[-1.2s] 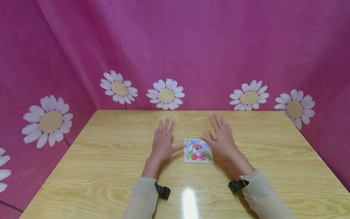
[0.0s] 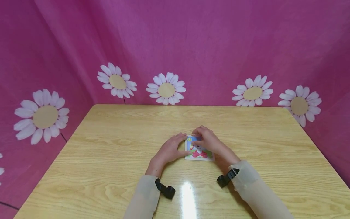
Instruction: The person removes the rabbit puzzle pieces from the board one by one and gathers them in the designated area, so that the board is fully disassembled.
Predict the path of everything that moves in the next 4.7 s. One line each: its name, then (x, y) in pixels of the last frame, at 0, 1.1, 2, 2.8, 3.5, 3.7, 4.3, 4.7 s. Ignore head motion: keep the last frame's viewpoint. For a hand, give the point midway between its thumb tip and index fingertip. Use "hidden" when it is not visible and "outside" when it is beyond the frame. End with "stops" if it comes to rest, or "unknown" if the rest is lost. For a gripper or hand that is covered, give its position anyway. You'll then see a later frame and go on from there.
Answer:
blue puzzle piece with green-yellow motif: (190, 139) (190, 139) (190, 138) (195, 139) (210, 139) (214, 139) (223, 139) (224, 139)
right hand: (194, 137) (193, 138) (193, 137) (198, 136) (213, 136) (216, 136) (226, 137) (226, 137)

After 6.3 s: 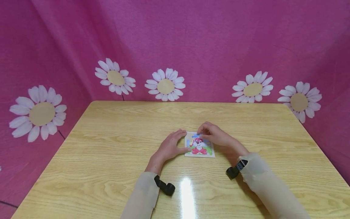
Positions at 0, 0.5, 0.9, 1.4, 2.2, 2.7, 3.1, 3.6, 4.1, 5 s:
blue puzzle piece with pink edge: (197, 137) (197, 137) (197, 137) (197, 136) (197, 136) (197, 136) (197, 135) (196, 136) (196, 136) (208, 136)
right hand: (200, 134) (196, 135) (196, 135) (196, 135) (198, 134) (198, 133) (198, 133) (198, 133) (198, 133) (209, 132)

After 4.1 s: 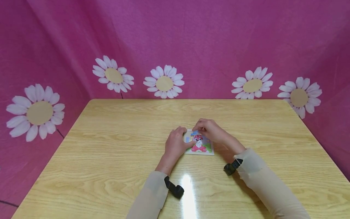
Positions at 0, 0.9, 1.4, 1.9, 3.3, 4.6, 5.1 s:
blue puzzle piece with pink edge: (196, 133) (207, 134) (218, 134) (226, 134) (233, 133) hidden hidden
right hand: (197, 130) (208, 129) (218, 129) (227, 130) (233, 130) (206, 134) (205, 136)

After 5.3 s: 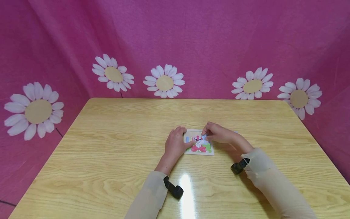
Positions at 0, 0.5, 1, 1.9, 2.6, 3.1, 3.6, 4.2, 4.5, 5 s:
blue puzzle piece with yellow ear: (206, 135) (205, 135) (205, 135) (205, 133) (205, 134) (209, 133) (218, 133) (231, 134) (236, 134) (245, 135)
right hand: (205, 136) (205, 136) (205, 136) (205, 133) (206, 129) (210, 128) (218, 128) (230, 129) (236, 129) (244, 129)

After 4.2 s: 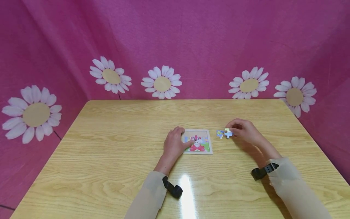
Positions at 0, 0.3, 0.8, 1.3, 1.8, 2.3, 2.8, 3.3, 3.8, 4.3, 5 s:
blue puzzle piece with yellow ear: (228, 133) (233, 133) (242, 134) (246, 134) stops
right hand: (227, 128) (233, 128) (241, 128) (245, 128) (243, 128) (242, 128) (229, 129) (209, 131) (195, 136) stops

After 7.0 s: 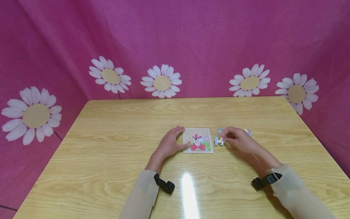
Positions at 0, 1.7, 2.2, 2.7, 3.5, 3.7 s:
right hand: (222, 137) (225, 139) (211, 138) (199, 137) stops

